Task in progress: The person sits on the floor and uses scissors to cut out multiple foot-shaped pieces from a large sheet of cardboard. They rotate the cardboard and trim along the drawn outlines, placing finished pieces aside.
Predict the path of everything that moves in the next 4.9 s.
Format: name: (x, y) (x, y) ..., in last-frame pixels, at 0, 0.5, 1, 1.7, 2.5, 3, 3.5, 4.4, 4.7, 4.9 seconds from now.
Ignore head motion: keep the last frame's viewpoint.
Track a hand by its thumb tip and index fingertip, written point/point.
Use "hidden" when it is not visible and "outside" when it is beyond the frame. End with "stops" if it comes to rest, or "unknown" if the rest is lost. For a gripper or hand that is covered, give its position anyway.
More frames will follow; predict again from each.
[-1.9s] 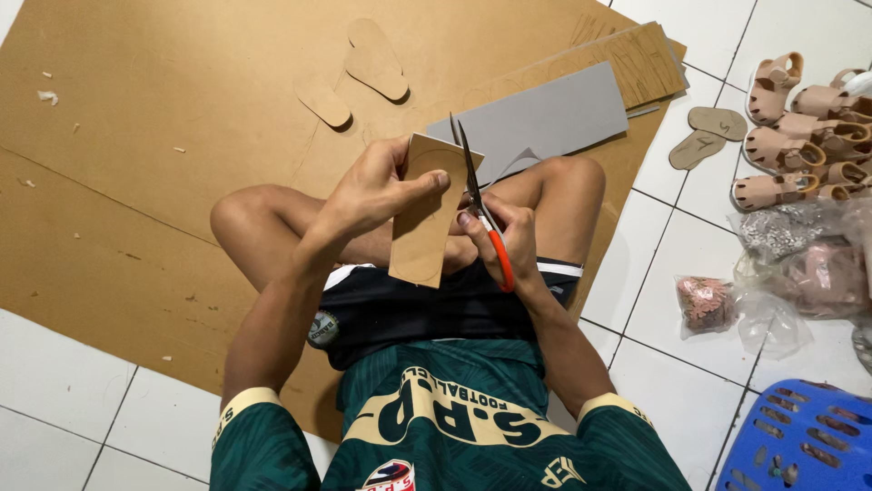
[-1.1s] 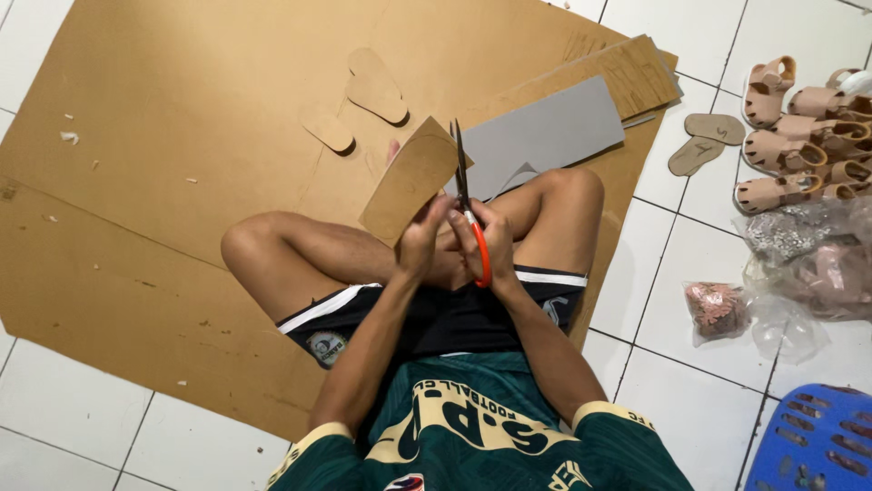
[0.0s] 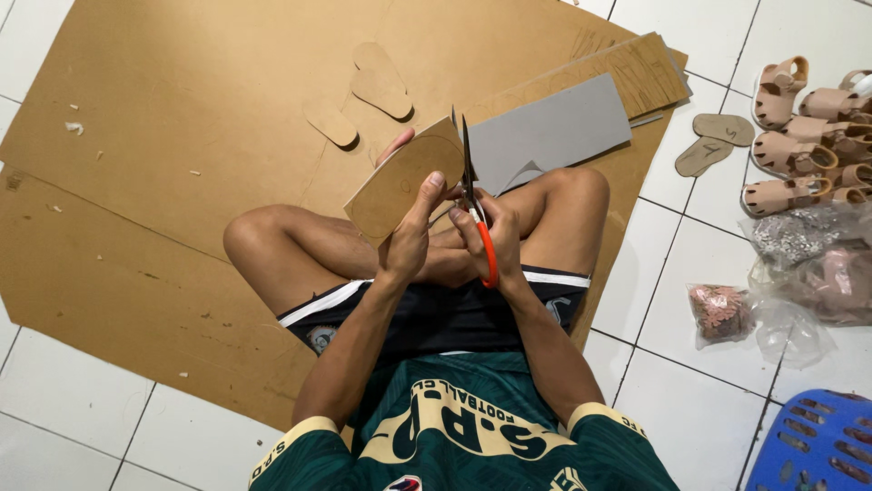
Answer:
foot-shaped cardboard piece: (405, 180) (403, 177) (400, 172) (397, 152) (402, 152) (402, 145) (412, 153) (406, 143) stops
left hand: (437, 175)/(412, 131) (434, 177)/(415, 131) (436, 174)/(420, 123) (424, 157)/(413, 135) (433, 159)/(432, 167) (433, 159)/(432, 159) (436, 164)/(438, 167) (434, 162)/(427, 157) (439, 161)/(433, 161) (436, 163)/(427, 166)
right hand: (455, 208)/(450, 196) (455, 213)/(451, 206) (459, 214)/(457, 212) (458, 212)/(457, 213) (455, 209)/(452, 208) (461, 213)/(459, 213) (458, 206)/(460, 211) (459, 216)/(455, 213) (462, 216)/(460, 216) (463, 219)/(463, 219)

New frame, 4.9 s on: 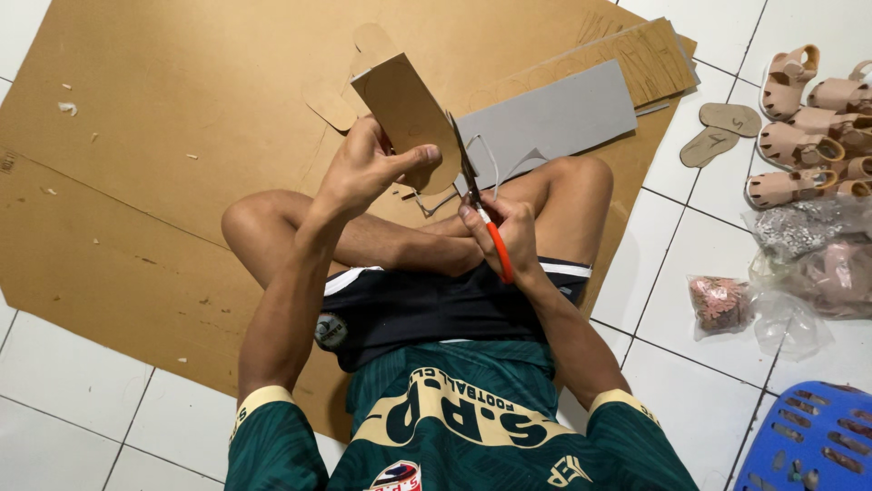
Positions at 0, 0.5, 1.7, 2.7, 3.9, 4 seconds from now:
foot-shaped cardboard piece: (409, 123) (420, 132) (421, 148) (412, 151) (443, 182) (441, 182)
left hand: (438, 150)/(429, 153) (436, 151)/(430, 128) (425, 140)/(415, 103) (414, 127)/(407, 104) (443, 157)/(439, 129) (441, 151)/(439, 129)
right hand: (464, 208)/(464, 207) (457, 201)/(456, 200) (455, 210)/(455, 210) (458, 221)/(458, 244) (470, 210)/(457, 199) (469, 210)/(458, 202)

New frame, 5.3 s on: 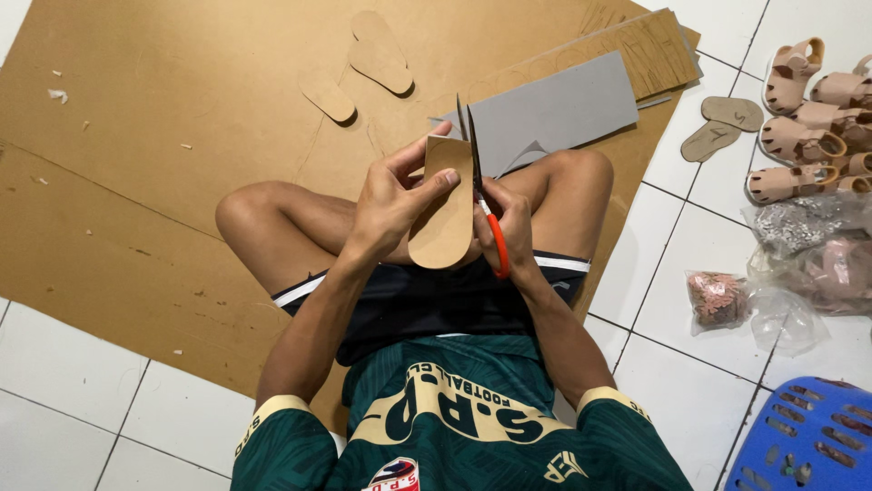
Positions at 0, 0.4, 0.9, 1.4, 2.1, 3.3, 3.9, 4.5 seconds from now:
orange-handled scissors: (481, 198) (481, 200) (479, 208) (463, 181) (468, 173) (467, 182) (468, 185) (470, 190)
foot-shaped cardboard piece: (443, 200) (435, 199) (413, 194) (398, 143) (399, 155) (392, 143) (392, 143) (388, 126)
left hand: (455, 175)/(446, 124) (451, 172)/(435, 141) (429, 174)/(423, 146) (428, 135)/(411, 105) (436, 146)/(421, 108) (434, 140)/(429, 111) stops
right hand: (470, 202)/(462, 187) (466, 201)/(461, 188) (466, 211)/(464, 211) (446, 179)/(440, 178) (450, 176)/(449, 175) (449, 185)/(445, 179) (450, 187)/(445, 177) (452, 194)/(449, 189)

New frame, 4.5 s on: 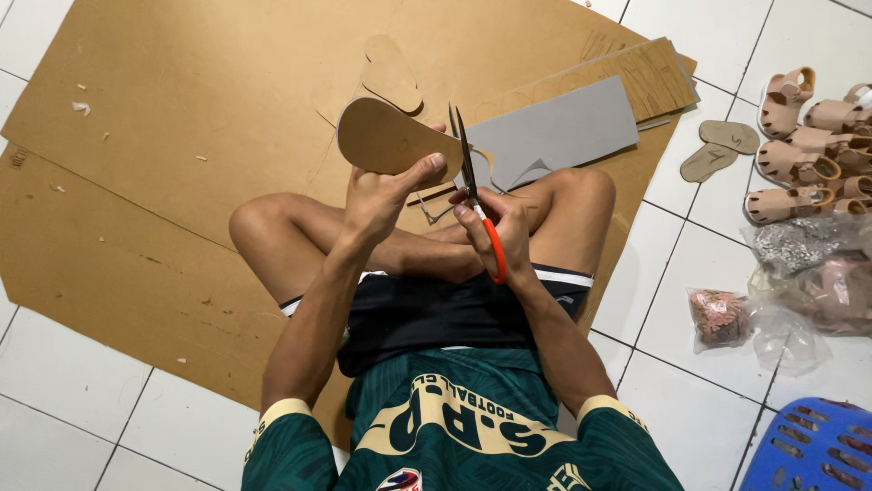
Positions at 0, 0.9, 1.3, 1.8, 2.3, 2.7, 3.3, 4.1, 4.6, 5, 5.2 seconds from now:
orange-handled scissors: (476, 205) (474, 208) (477, 214) (477, 219) (477, 216) (480, 219) (480, 219) (463, 222) (469, 227) (486, 213) (493, 218)
foot-shaped cardboard piece: (398, 142) (394, 122) (393, 125) (389, 129) (394, 131) (399, 141) (398, 145) (355, 135) (370, 139) (331, 132) (293, 86)
left hand: (437, 158)/(435, 133) (435, 158)/(423, 145) (432, 161)/(426, 148) (427, 167)/(420, 157) (415, 147)/(415, 135) (423, 155)/(421, 146) (419, 155)/(417, 146) (399, 162)/(368, 133) (409, 165)/(378, 123) (366, 146)/(342, 114) (325, 108)/(301, 85)
right hand: (457, 208)/(454, 203) (462, 216)/(460, 215) (466, 218)/(465, 214) (465, 223)/(466, 224) (464, 226)/(457, 222) (463, 223)/(463, 228) (468, 220)/(465, 229) (444, 233)/(441, 215) (448, 235)/(451, 227) (474, 216)/(470, 227) (484, 215)/(473, 231)

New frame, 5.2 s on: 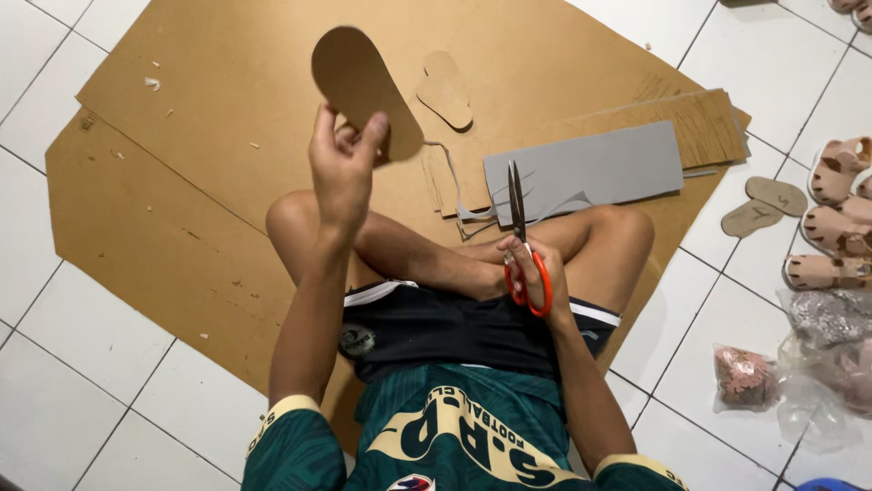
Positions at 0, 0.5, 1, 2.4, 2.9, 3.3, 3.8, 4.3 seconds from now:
orange-handled scissors: (522, 243) (519, 227) (513, 231) (560, 219) (495, 251) (500, 245) (504, 248) (503, 253)
long gray-backed cardboard strip: (583, 173) (583, 173) (583, 173) (558, 139) (525, 109) (531, 116) (539, 125) (547, 137)
thin gray cardboard trimming: (448, 172) (448, 172) (450, 162) (476, 222) (476, 222) (476, 222) (476, 222) hidden
left hand: (380, 115)/(360, 90) (417, 129)/(419, 93) (466, 148)/(463, 119) (474, 174)/(474, 163) (413, 151)/(413, 131) (412, 158)/(412, 136) (414, 169)/(416, 147) (426, 185)/(421, 178)
right hand: (514, 239)/(500, 252) (518, 209)/(496, 226) (522, 208)/(487, 221) (532, 198)/(531, 205) (489, 248)/(475, 238) (494, 243)/(479, 234) (490, 249)/(484, 239) (490, 250)/(488, 266)

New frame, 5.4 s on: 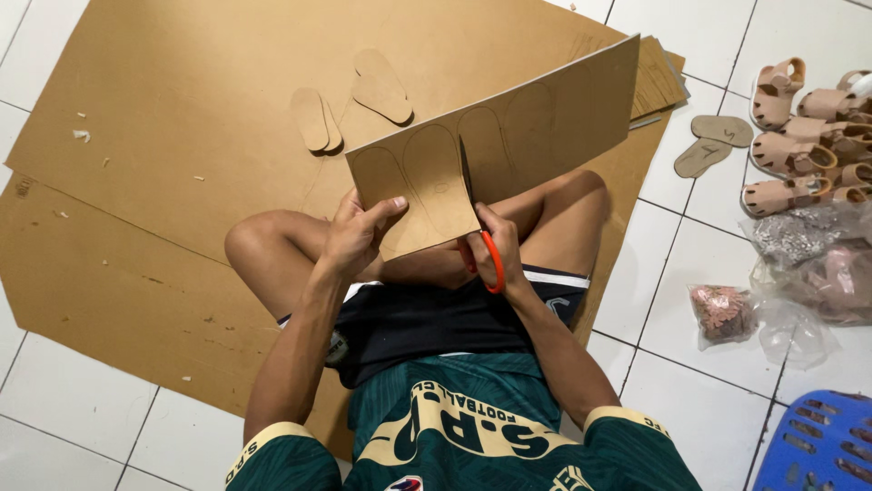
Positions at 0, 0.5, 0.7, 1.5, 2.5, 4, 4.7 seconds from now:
orange-handled scissors: (477, 226) (474, 205) (471, 203) (528, 183) (486, 161) (456, 217) (464, 217)
cardboard rectangle with two sole outlines: hidden (418, 183) (418, 183) (493, 155) (440, 158) (409, 117) (432, 129)
thin gray cardboard trimming: hidden hidden hidden (414, 172) (424, 217) hidden hidden
left hand: (403, 198)/(404, 177) (413, 186)/(415, 164) (416, 185)/(419, 163) (393, 160)/(385, 105) (401, 146)/(416, 141) (397, 157)/(386, 121) (409, 154)/(404, 136)
right hand: (474, 231)/(466, 235) (465, 202)/(449, 201) (455, 186)/(439, 184) (505, 159)/(487, 145) (451, 145)/(453, 138) (444, 221)/(437, 214) (448, 219)/(443, 220)

